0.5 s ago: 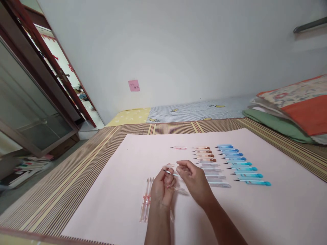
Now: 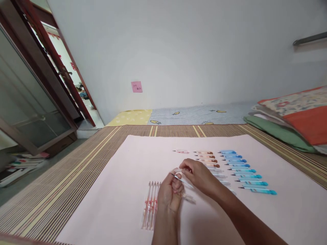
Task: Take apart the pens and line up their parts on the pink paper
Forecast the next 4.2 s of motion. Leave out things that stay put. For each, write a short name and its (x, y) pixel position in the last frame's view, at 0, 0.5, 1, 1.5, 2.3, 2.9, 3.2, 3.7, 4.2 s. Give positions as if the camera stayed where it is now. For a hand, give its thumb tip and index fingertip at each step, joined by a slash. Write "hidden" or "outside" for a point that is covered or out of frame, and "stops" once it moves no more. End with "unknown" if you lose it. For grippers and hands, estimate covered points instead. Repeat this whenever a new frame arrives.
white pen refill: (179, 178) (181, 178) (182, 178) (182, 178) (179, 178) (183, 163) (183, 156) stops
clear pink pen barrel: (187, 197) (185, 194) (185, 194) (185, 195) (184, 194) (180, 194) (182, 195) stops
clear pen cap: (177, 170) (182, 155) (182, 153) (182, 152) (182, 152) (182, 152) hidden hidden hidden
left hand: (176, 170)/(177, 173) (171, 172)/(173, 170) (172, 172)/(174, 170) (172, 172)/(174, 170) (171, 171)/(171, 170) stops
right hand: (185, 168)/(182, 170) (187, 155)/(184, 155) (188, 154)/(185, 154) (188, 154)/(186, 153) (184, 164)/(183, 167) (189, 164)/(186, 166) (187, 156)/(185, 158) (187, 154)/(185, 156) (190, 154)/(189, 155)

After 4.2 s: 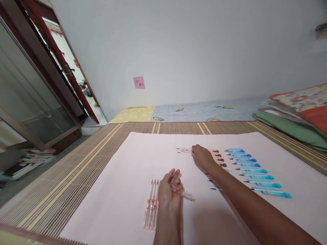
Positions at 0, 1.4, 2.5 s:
clear pink pen barrel: (187, 195) (187, 196) (190, 160)
right hand: (194, 152)/(193, 153) (197, 153)/(194, 153) (194, 160)/(193, 161)

